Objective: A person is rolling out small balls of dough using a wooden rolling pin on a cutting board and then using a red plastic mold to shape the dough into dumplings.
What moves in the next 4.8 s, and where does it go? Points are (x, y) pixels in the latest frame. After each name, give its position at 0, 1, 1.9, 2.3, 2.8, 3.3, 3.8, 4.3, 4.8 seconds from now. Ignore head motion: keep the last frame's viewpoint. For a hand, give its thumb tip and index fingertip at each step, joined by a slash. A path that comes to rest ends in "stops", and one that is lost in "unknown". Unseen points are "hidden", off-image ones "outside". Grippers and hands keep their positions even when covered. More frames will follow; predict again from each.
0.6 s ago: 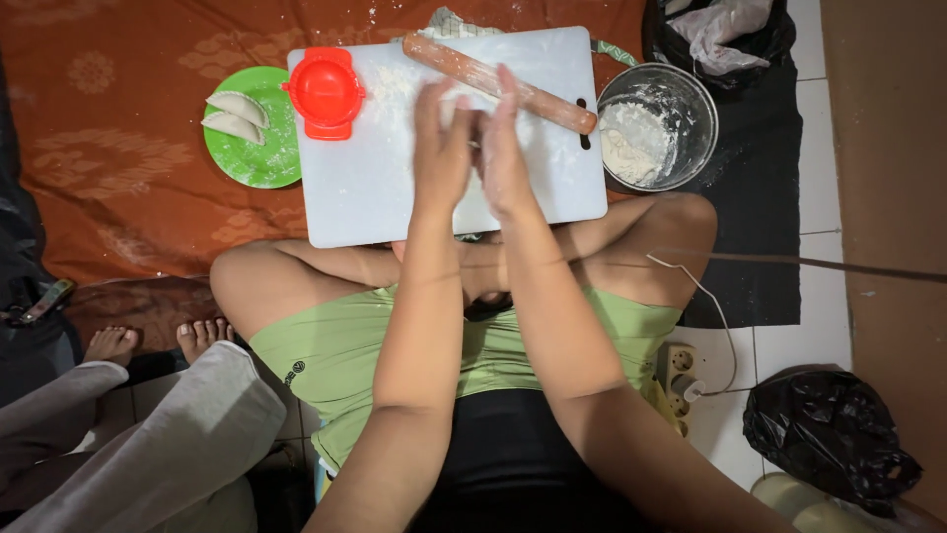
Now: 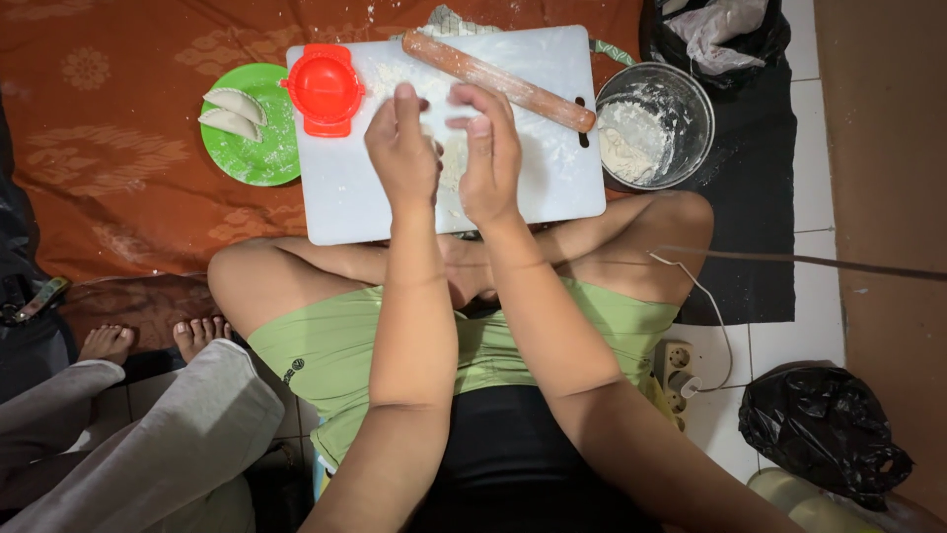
small white dough ball: hidden hidden hidden hidden (418, 142) (483, 149) (456, 146) (419, 155) (518, 150)
left hand: (399, 92)/(427, 113) (368, 104)/(378, 119) (465, 103)/(448, 92) (453, 109)/(421, 95) (384, 90)/(412, 113) (418, 103)/(436, 110) (440, 121)/(445, 114) (384, 111)/(400, 120) (465, 120)/(447, 116)
right hand: (478, 119)/(454, 89) (461, 112)/(438, 85) (497, 105)/(496, 128) (491, 98)/(458, 73) (479, 116)/(469, 81) (501, 127)/(499, 112) (505, 108)/(478, 83) (450, 120)/(439, 108) (491, 126)/(501, 157)

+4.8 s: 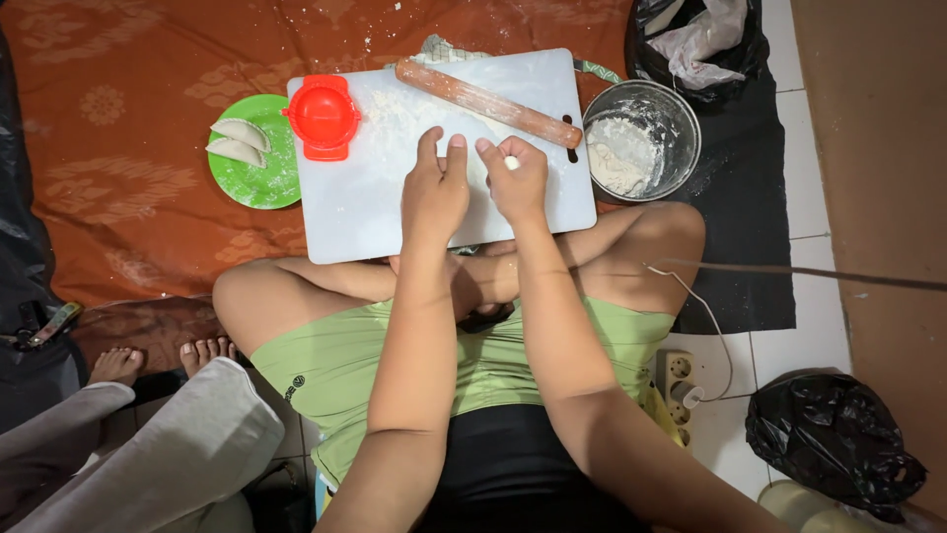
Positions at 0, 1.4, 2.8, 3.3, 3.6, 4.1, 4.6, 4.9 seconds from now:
small white dough ball: (511, 163) (503, 159) (505, 157) (407, 159) (422, 173) (500, 172) (411, 153) (404, 171)
left hand: (456, 136)/(440, 133) (409, 123)/(436, 122) (432, 128)/(439, 123) (418, 136)/(424, 136) (395, 126)/(431, 172) (482, 131)/(464, 138) (402, 134)/(404, 127) (374, 129)/(413, 154)
right hand: (484, 141)/(494, 170) (474, 147)/(490, 164) (476, 145)/(508, 148) (487, 127)/(455, 108) (488, 122)/(467, 120) (515, 129)/(510, 134) (532, 105)/(473, 97) (492, 119)/(458, 123)

